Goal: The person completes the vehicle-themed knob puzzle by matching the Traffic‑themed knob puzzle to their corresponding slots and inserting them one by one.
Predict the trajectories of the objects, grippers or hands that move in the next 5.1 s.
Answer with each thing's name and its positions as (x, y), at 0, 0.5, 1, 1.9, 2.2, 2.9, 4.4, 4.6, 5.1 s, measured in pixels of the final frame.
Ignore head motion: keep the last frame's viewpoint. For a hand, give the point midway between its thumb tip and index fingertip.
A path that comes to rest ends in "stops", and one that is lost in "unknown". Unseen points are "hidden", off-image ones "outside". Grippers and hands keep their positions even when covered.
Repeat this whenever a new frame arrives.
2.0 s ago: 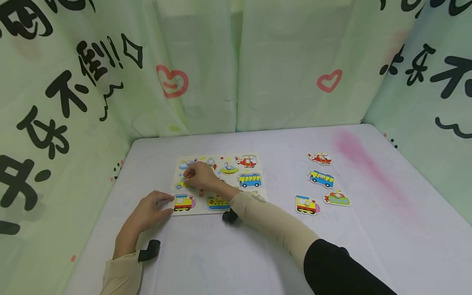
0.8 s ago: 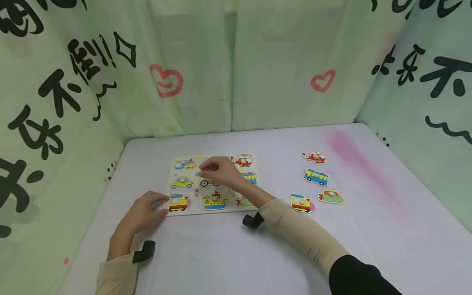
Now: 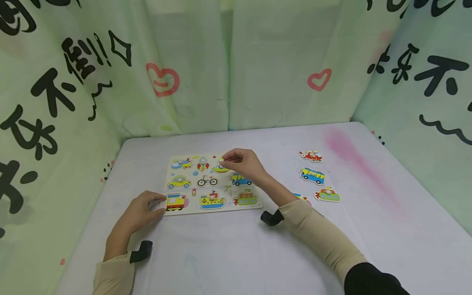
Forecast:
blue bus puzzle piece: (312, 175) (312, 175) (312, 175) (312, 175) (312, 175) (312, 175) (308, 173) (303, 172) (286, 171)
right hand: (229, 162) (249, 160) (267, 160) (296, 165) (304, 166) (316, 171) (312, 170) (308, 168) (291, 167)

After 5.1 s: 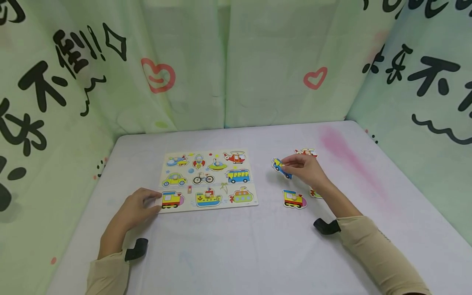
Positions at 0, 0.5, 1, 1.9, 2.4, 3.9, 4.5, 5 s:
blue bus puzzle piece: (282, 169) (261, 173) (246, 175) (238, 176) stops
right hand: (287, 165) (266, 170) (251, 172) (242, 174) (242, 171) (278, 188) (292, 193) (296, 196)

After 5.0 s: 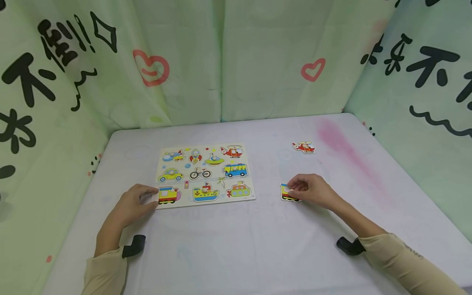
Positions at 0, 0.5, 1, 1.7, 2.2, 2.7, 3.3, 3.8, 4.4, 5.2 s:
red and yellow train puzzle piece: (291, 193) (291, 193) (284, 188) (250, 186) (226, 183) (202, 186) (178, 191) (169, 195) stops
right hand: (294, 191) (295, 191) (287, 185) (255, 183) (231, 181) (208, 182) (184, 188) (175, 191) (173, 194) (183, 183)

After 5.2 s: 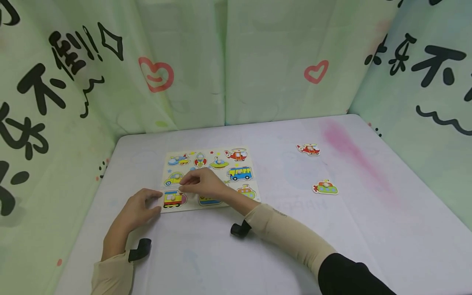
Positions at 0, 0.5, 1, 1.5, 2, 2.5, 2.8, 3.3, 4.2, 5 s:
red helicopter puzzle piece: (309, 149) (309, 149) (309, 149) (309, 149) (309, 149) (309, 149) (308, 149) (308, 149) (307, 149) (298, 150)
right hand: (188, 187) (203, 173) (225, 162) (250, 156) (271, 149) (291, 148) (302, 147) (312, 144) (312, 147) (303, 147)

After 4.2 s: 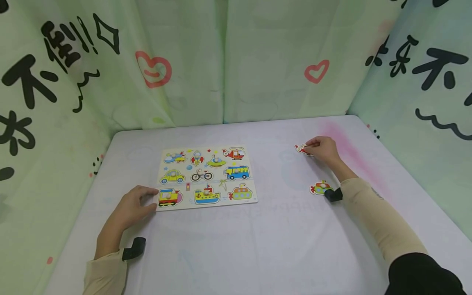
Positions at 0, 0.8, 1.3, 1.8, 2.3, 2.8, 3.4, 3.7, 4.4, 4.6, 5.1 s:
red helicopter puzzle piece: (305, 149) (297, 150) (278, 150) (259, 151) (242, 153) (234, 154) stops
right hand: (310, 148) (302, 147) (284, 148) (265, 148) (249, 150) (242, 150) (239, 150) (238, 152) (244, 147) (247, 148) (253, 158)

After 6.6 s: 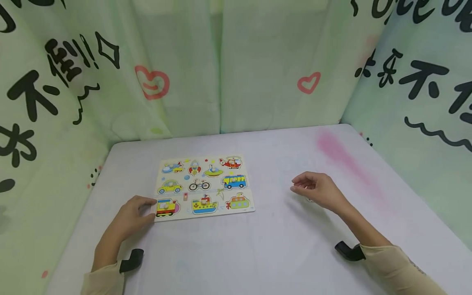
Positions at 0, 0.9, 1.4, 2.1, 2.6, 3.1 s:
green submarine puzzle piece: (319, 196) (319, 196) (318, 196) (318, 196) (299, 194) (269, 198)
right hand: (297, 186) (317, 193) (321, 190) (321, 191) (302, 189) (273, 193)

